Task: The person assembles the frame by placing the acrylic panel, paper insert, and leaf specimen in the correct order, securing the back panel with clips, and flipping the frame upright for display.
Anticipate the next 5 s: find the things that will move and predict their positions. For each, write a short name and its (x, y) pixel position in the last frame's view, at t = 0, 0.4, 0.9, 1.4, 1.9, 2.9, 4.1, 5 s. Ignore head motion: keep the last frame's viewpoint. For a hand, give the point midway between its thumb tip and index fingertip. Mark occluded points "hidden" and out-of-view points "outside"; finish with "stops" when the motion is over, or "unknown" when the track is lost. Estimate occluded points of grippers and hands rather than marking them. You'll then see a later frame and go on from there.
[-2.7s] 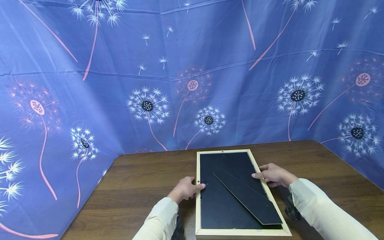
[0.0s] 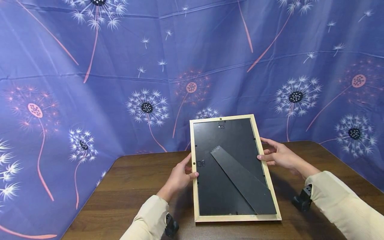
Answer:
wooden picture frame with leaves: (232, 167) (230, 161) (229, 154) (230, 150) (230, 151) (233, 153) (233, 154) (234, 149)
left hand: (198, 165) (198, 160) (197, 156) (197, 155) (189, 152) (194, 120) (194, 123) (194, 129)
right hand: (263, 148) (266, 145) (267, 139) (269, 136) (271, 137) (277, 141) (261, 174) (255, 180)

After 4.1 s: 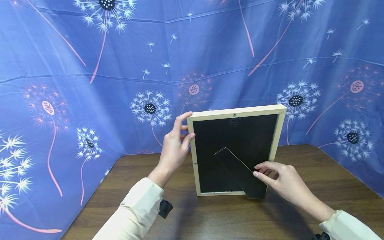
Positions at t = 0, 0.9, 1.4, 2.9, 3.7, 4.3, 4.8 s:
wooden picture frame with leaves: (233, 154) (235, 149) (238, 146) (243, 146) stops
left hand: (196, 123) (197, 129) (200, 130) (203, 142) (199, 140) (202, 144) (206, 147)
right hand: (260, 174) (255, 180) (255, 184) (262, 183) (303, 129) (290, 127) (292, 125)

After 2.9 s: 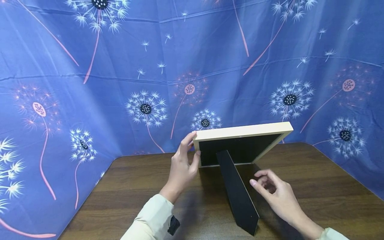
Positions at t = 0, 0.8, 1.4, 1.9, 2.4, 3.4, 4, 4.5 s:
left hand: (199, 143) (195, 140) (198, 144) (202, 147) (205, 151) (213, 162) (215, 164) (212, 169)
right hand: (258, 181) (297, 128) (284, 126) (287, 124) (291, 118) (282, 123) (280, 123) (268, 134)

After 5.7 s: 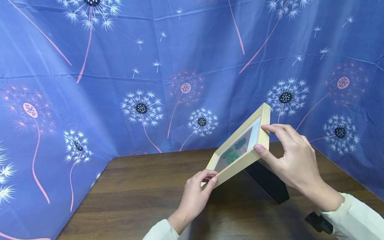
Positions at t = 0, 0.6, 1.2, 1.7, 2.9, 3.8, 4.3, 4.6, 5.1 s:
wooden picture frame with leaves: (238, 148) (237, 149) (233, 155) (232, 156) (227, 165) stops
left hand: (222, 178) (225, 181) (239, 192) (238, 191) (193, 161) (194, 162) (193, 164) (192, 168) (192, 172)
right hand: (265, 135) (265, 136) (274, 129) (270, 135) (272, 125) (282, 133) (281, 135) (281, 132) (277, 129)

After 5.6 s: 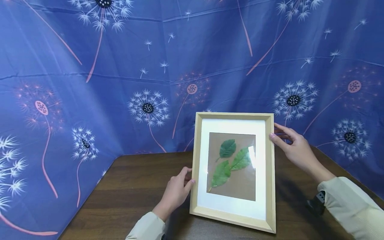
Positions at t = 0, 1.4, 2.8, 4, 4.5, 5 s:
wooden picture frame with leaves: (232, 165) (228, 162) (227, 149) stops
left hand: (198, 178) (195, 178) (196, 168) stops
right hand: (278, 129) (265, 162) (262, 150) stops

